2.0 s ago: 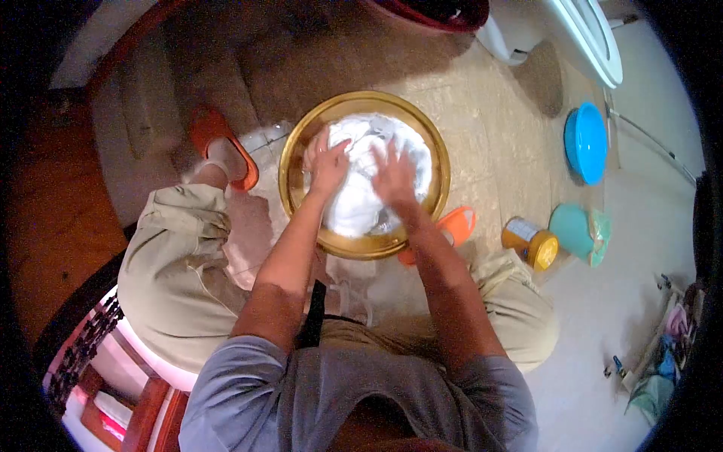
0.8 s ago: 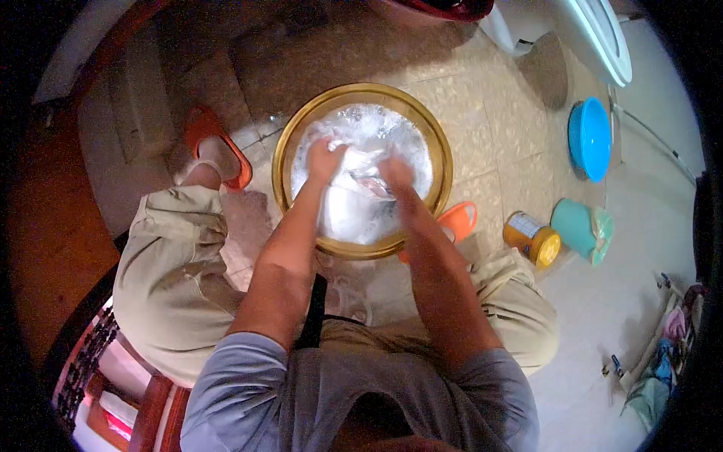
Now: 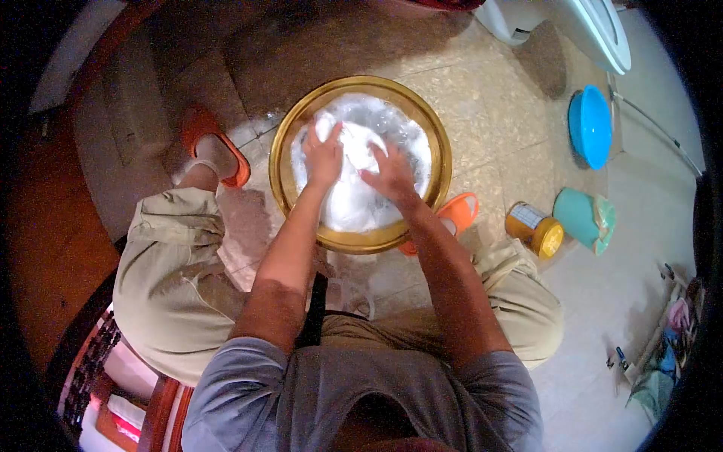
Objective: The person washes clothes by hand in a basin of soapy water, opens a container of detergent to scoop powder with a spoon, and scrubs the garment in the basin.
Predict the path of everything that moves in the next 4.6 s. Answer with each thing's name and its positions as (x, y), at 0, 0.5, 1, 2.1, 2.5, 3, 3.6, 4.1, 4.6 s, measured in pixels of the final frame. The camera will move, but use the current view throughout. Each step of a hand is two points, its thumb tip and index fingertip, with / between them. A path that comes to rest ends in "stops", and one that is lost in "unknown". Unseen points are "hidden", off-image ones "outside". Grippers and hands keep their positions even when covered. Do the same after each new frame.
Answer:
white garment with colorful print: (355, 158) (339, 157) (352, 159) (365, 151) (368, 165) (353, 145) (363, 165) (357, 162) (357, 182)
left hand: (336, 140)/(337, 129) (346, 131)/(350, 121) (337, 138)/(329, 120) (323, 152)/(336, 148) (329, 134)/(324, 123) (343, 153)/(332, 129) (348, 148)/(349, 140) (340, 143)/(333, 138) (347, 147)/(350, 141)
right hand: (368, 168)/(380, 143) (327, 197)/(322, 178) (380, 167)/(378, 148) (412, 130)/(380, 126) (426, 156)/(416, 158) (369, 182)/(363, 162) (368, 142)/(381, 138) (371, 161)/(372, 147) (348, 161)/(355, 148)

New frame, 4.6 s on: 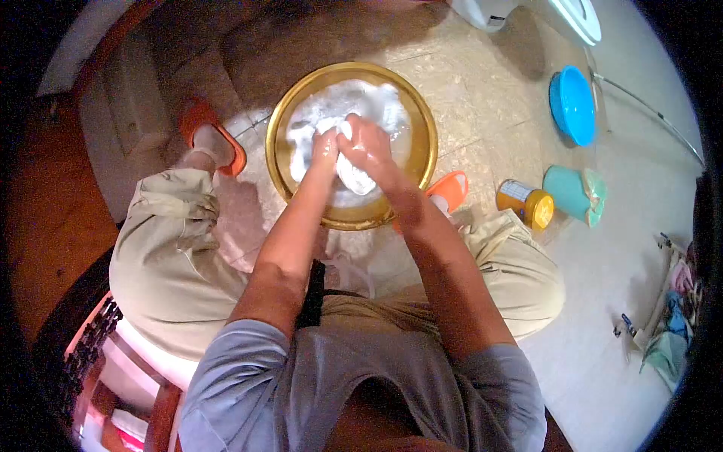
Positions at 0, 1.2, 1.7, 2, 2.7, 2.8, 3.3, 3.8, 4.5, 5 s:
white garment with colorful print: (350, 158) (352, 146) (336, 140) (354, 136) (340, 130) (346, 140) (348, 149) (350, 143) (346, 133) (351, 139)
left hand: (338, 127)/(341, 122) (343, 140)/(340, 112) (328, 123)/(339, 122) (331, 123)/(324, 116) (329, 120)/(336, 113) (336, 122)/(337, 115) (336, 128)/(329, 120) (334, 120)/(343, 116) (346, 116)/(346, 112) (329, 125)/(322, 111)
right hand: (340, 137)/(347, 126) (355, 153)/(357, 124) (318, 162)/(316, 141) (374, 130)/(377, 106) (327, 154)/(330, 138) (348, 134)/(353, 121) (363, 142)/(365, 140) (355, 131)/(361, 121) (325, 154)/(324, 150) (365, 142)/(369, 120)

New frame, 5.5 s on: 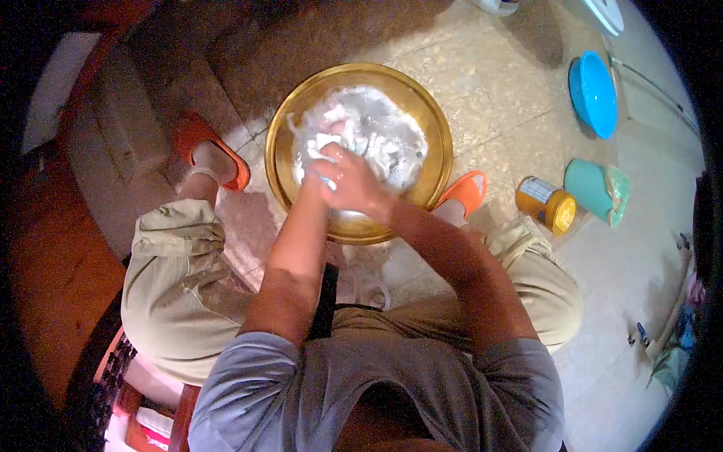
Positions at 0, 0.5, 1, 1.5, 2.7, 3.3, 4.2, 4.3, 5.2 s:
white garment with colorful print: (348, 145) (357, 147) (342, 136) (353, 145) (372, 152) (368, 160) (341, 139) (363, 160) (353, 158)
left hand: (325, 118)/(343, 119) (336, 135)/(330, 119) (323, 109)/(341, 110) (328, 121)/(322, 118) (348, 143)/(353, 110) (313, 163)/(318, 147) (341, 122)/(354, 118) (353, 133)/(358, 131) (336, 106)/(341, 109)
right hand: (323, 179)/(316, 169) (384, 147)/(379, 122) (339, 153)/(337, 144) (371, 139)/(372, 116) (380, 121)/(370, 117) (408, 136)/(399, 125) (335, 152)/(333, 146) (359, 128)/(360, 129) (351, 133)/(348, 128)

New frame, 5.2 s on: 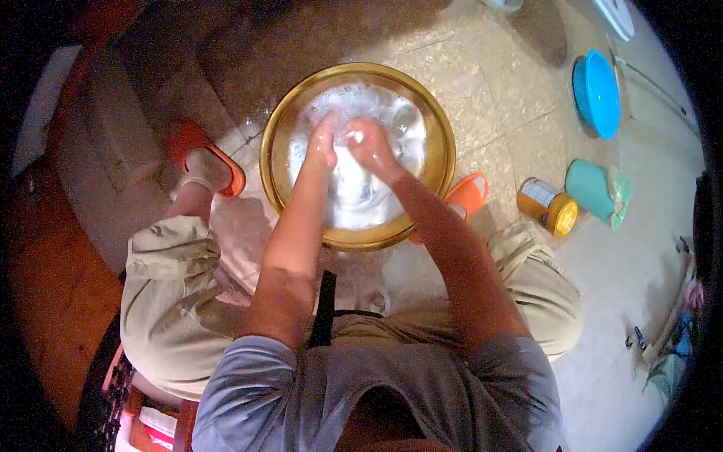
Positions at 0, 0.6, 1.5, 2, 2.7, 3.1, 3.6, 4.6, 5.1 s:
white garment with colorful print: (351, 164) (353, 151) (368, 173) (357, 172) (353, 147) (342, 139) (376, 157) (349, 143) (344, 141)
left hand: (333, 108)/(339, 110) (344, 155)/(335, 131) (352, 143)/(354, 138) (336, 132)/(337, 130) (328, 130)/(314, 116) (320, 111)/(334, 106) (370, 158)/(354, 124) (325, 145)/(302, 127) (330, 114)/(332, 111)
right hand: (349, 139)/(346, 132) (365, 171)/(365, 140) (375, 133)/(378, 127) (364, 142)/(363, 130) (367, 138)/(367, 110) (331, 148)/(331, 141) (374, 114)/(374, 118) (385, 150)/(396, 122) (350, 136)/(352, 120)

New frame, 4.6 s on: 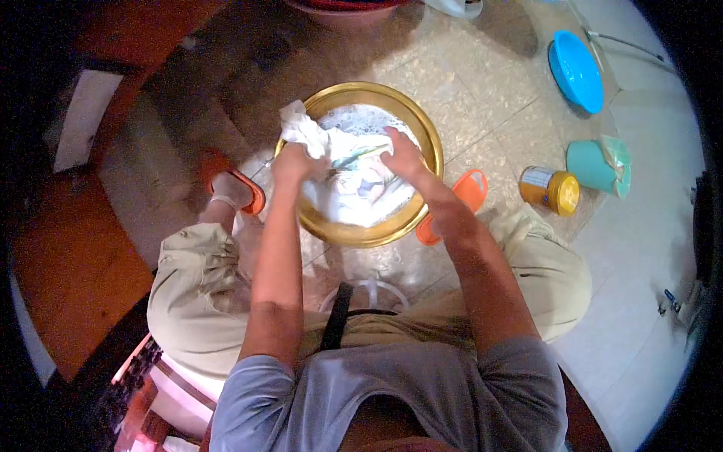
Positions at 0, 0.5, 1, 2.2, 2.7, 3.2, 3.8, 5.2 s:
white garment with colorful print: (345, 153) (344, 155) (351, 156) (349, 152) (338, 161) (350, 161) (348, 160) (361, 156)
left hand: (324, 155)/(305, 144) (329, 134)/(331, 132) (320, 137)/(332, 132) (329, 139)/(317, 122) (324, 142)/(338, 136) (333, 153)/(322, 135) (333, 149)/(339, 149) (347, 203)/(346, 160)
right hand: (377, 156)/(384, 131) (348, 150)/(349, 137) (360, 145)/(369, 135) (368, 150)/(358, 135) (319, 201)/(314, 188) (371, 165)/(365, 150) (343, 153)/(346, 143) (376, 122)/(372, 130)

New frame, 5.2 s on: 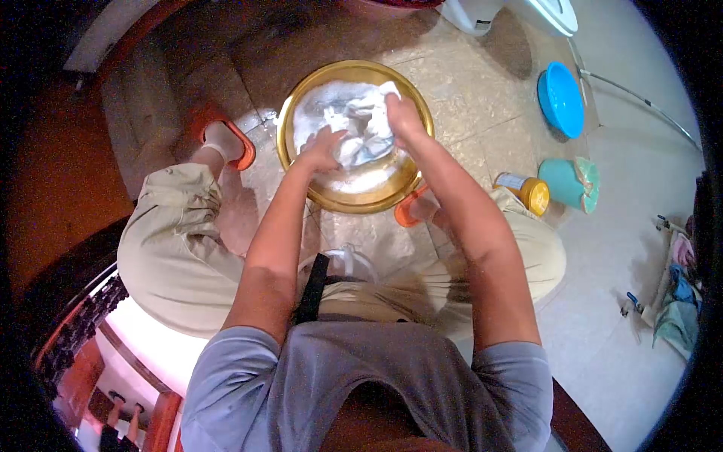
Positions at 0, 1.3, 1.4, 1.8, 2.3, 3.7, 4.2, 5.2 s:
white garment with colorful print: (364, 127) (367, 141) (371, 143) (372, 137) (354, 143) (350, 123) (349, 131) (350, 139)
left hand: (339, 170)/(346, 131) (333, 134)/(337, 102) (339, 144)/(344, 108) (332, 136)/(328, 124) (347, 127)/(339, 107) (338, 102)/(341, 100) (331, 114)/(332, 97) (336, 113)/(328, 103)
right hand: (388, 96)/(381, 104) (370, 121)/(360, 121) (371, 130)/(360, 129) (397, 128)/(386, 126) (356, 139)/(361, 119) (327, 152)/(325, 140) (356, 136)/(368, 115) (362, 130)/(370, 118)

